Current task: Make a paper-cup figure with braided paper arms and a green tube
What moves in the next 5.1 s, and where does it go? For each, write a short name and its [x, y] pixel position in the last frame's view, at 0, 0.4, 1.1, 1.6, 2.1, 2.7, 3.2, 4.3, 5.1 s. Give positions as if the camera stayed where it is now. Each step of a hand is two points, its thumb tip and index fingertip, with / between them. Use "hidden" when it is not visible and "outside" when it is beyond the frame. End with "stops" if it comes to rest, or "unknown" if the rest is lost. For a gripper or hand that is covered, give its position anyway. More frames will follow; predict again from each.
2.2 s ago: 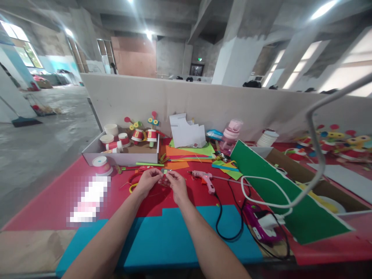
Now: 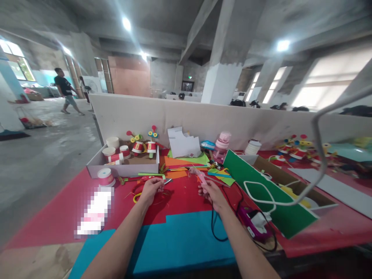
pink hot glue gun: [201, 177] [187, 180] [184, 183] [182, 183] [180, 184] [197, 181] stops
right hand: [201, 182]/[202, 184] [186, 184]/[185, 184] [183, 191]/[184, 182] [181, 191]/[181, 184] [181, 192]/[182, 185] [197, 184]/[199, 188] [166, 183]/[166, 177] [166, 183]/[166, 180] [165, 185]/[164, 183]

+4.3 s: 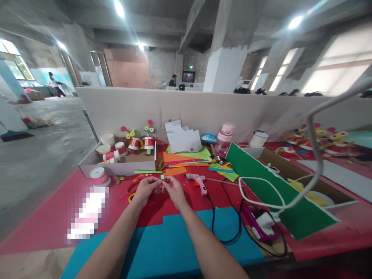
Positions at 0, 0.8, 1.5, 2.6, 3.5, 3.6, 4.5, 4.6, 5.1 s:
small green paper tube: [162, 177] [161, 180] [163, 180] [164, 180] [163, 181] [163, 181] [169, 178] [170, 178] [179, 173]
yellow-handled scissors: [145, 190] [145, 190] [145, 190] [145, 190] [145, 190] [145, 190] [151, 186] [151, 186] [157, 181]
right hand: [162, 182]/[162, 178] [161, 184]/[160, 182] [163, 185]/[162, 183] [164, 180]/[166, 180] [164, 181]/[165, 182] [164, 181]/[165, 182] [170, 177]/[171, 176] [172, 176]/[173, 175] [181, 172]/[182, 172]

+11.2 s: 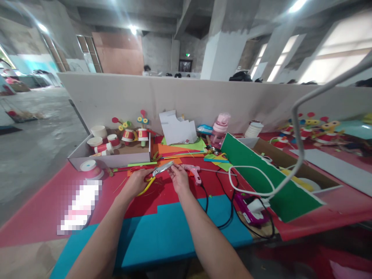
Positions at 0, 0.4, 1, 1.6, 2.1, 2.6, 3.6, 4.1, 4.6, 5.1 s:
small green paper tube: [172, 165] [172, 165] [172, 164] [167, 167] [156, 172] [156, 172] [155, 171] [156, 171] stops
yellow-handled scissors: [153, 174] [153, 175] [149, 172] [140, 181] stops
left hand: [149, 178]/[156, 169] [149, 178]/[155, 169] [145, 176]/[150, 169] [135, 183]/[142, 177] [153, 173]/[154, 171] [156, 173]/[157, 173] [155, 170]/[154, 168] stops
right hand: [171, 166]/[173, 164] [171, 166]/[173, 164] [171, 164]/[174, 162] [167, 166]/[168, 165] [157, 172]/[159, 169] [156, 174]/[158, 173] [157, 171]/[156, 169] [158, 173]/[156, 170] [161, 168]/[158, 170] [160, 170]/[161, 168]

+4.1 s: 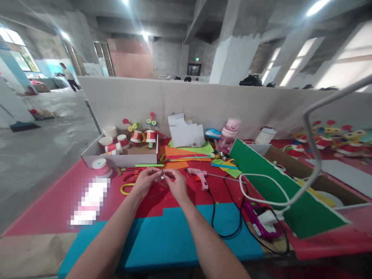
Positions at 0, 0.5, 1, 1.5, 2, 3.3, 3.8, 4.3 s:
small green paper tube: [163, 173] [165, 172] [165, 171] [178, 169] [179, 169] [182, 169] [181, 169] hidden
left hand: [162, 172]/[162, 172] [164, 175]/[164, 172] [162, 175]/[162, 171] [160, 174]/[162, 172] [166, 165]/[169, 166] [168, 156]/[174, 152] [110, 160]/[105, 154] [101, 156]/[98, 148]
right hand: [165, 175]/[163, 172] [168, 170]/[165, 172] [168, 172]/[168, 170] [180, 167]/[177, 166] [180, 168]/[177, 167] [185, 167]/[180, 167] [184, 167]/[179, 167] [171, 179]/[170, 183]

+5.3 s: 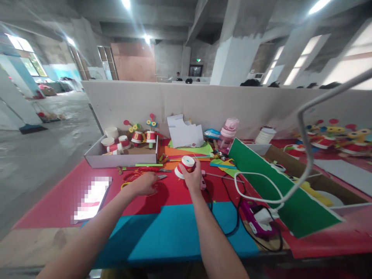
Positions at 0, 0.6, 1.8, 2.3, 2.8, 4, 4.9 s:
red and white paper cup: [186, 167] [192, 167] [172, 178] [170, 178] [166, 180] stops
braided paper strip: [162, 158] [162, 158] hidden [163, 159] [161, 162] [170, 165] [169, 166]
right hand: [180, 165]/[190, 159] [188, 163]/[199, 158] [168, 183]/[170, 171] [164, 182]/[169, 169] [165, 180]/[169, 165] [178, 167]/[177, 164] [176, 168]/[176, 166]

